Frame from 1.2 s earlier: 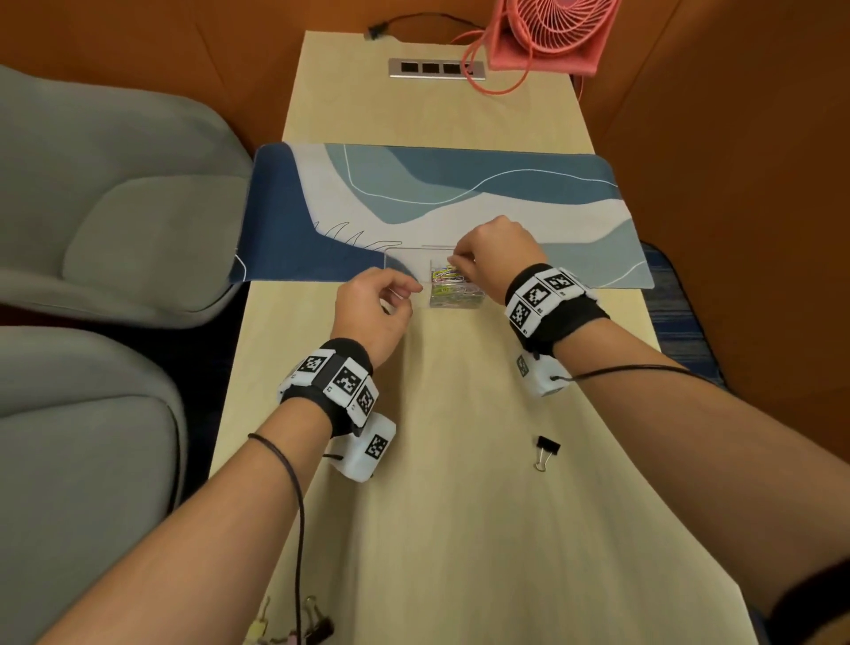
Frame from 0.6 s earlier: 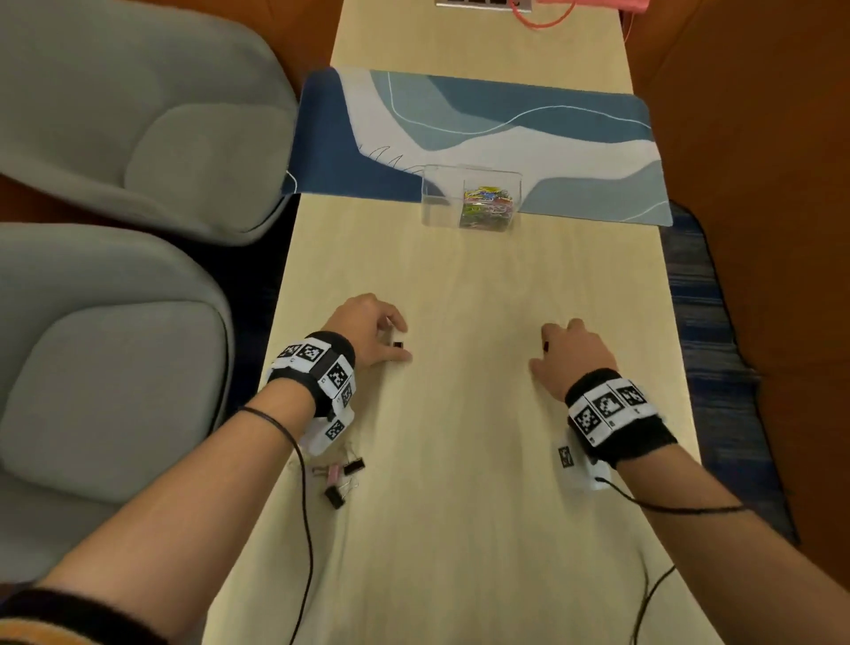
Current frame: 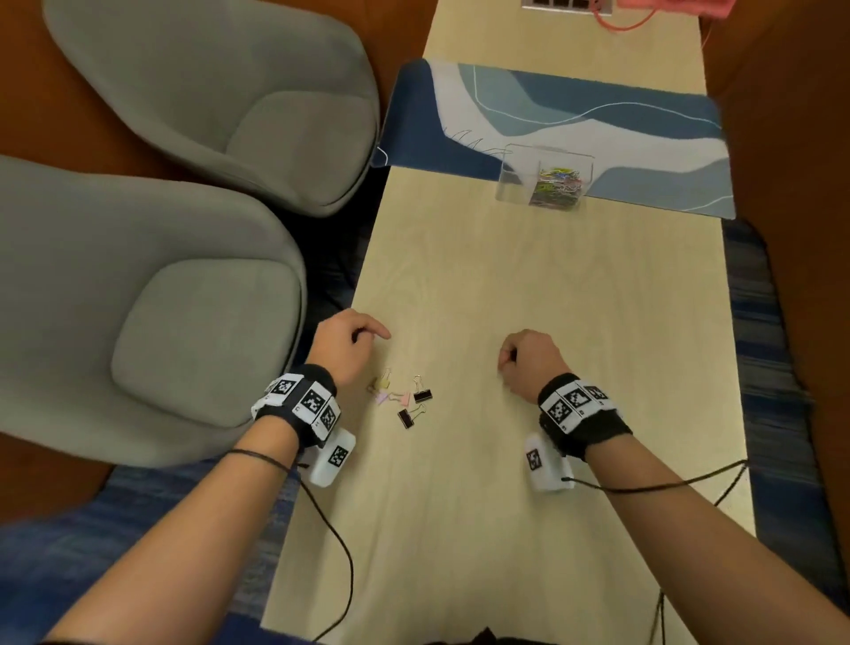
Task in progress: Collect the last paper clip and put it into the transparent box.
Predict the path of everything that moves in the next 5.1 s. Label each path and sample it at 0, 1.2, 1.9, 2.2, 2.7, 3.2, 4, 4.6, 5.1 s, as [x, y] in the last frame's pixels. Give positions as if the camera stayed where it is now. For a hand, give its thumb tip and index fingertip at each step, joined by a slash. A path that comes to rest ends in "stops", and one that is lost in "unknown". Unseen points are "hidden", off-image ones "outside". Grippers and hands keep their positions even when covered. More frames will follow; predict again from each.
black binder clip: [406, 418] [406, 418] [406, 418] [406, 418] [406, 418] [406, 418] [406, 418] [406, 418] [435, 402]
yellow binder clip: [382, 384] [400, 360] [460, 324] [485, 271] [524, 141] hidden hidden hidden hidden
black binder clip: [422, 395] [479, 364] [544, 314] [549, 307] hidden hidden [525, 153] hidden hidden
left hand: [362, 333]/[388, 338] [398, 372]/[390, 369] [451, 320]/[447, 328] [478, 272]/[477, 278] [528, 150]/[516, 152] [526, 167]/[522, 160] [491, 180]/[493, 170] [481, 252]/[481, 250] [411, 427]/[413, 393]
right hand: [519, 363]/[503, 370] [477, 366]/[483, 365] [541, 297]/[525, 294] [541, 290]/[532, 290] [571, 177]/[568, 178] [568, 183]/[567, 182] [528, 141]/[522, 140] [514, 155]/[518, 149] [436, 422]/[433, 391]

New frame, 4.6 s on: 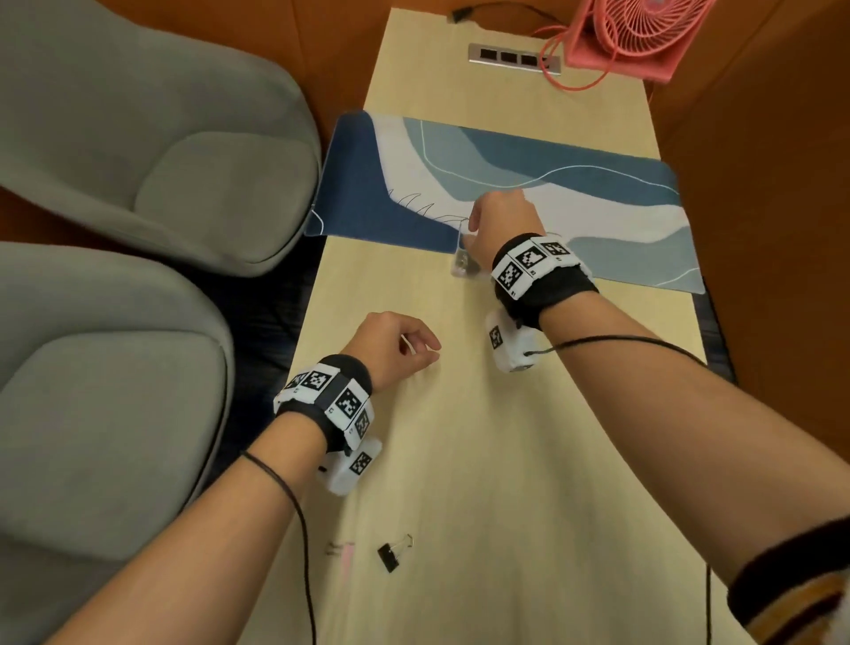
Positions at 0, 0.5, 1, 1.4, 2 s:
black binder clip: [389, 556] [389, 555] [398, 544] [489, 392] [533, 247]
pink binder clip: [345, 553] [347, 551] [343, 546] [399, 369] hidden
left hand: [438, 356]/[438, 352] [355, 612]/[357, 551] [343, 567]/[334, 568] [397, 372]/[399, 366] [490, 230]/[485, 227]
right hand: [472, 237]/[476, 229] [388, 606]/[383, 550] [392, 590]/[400, 563] [500, 401]/[489, 386] [541, 251]/[544, 245]

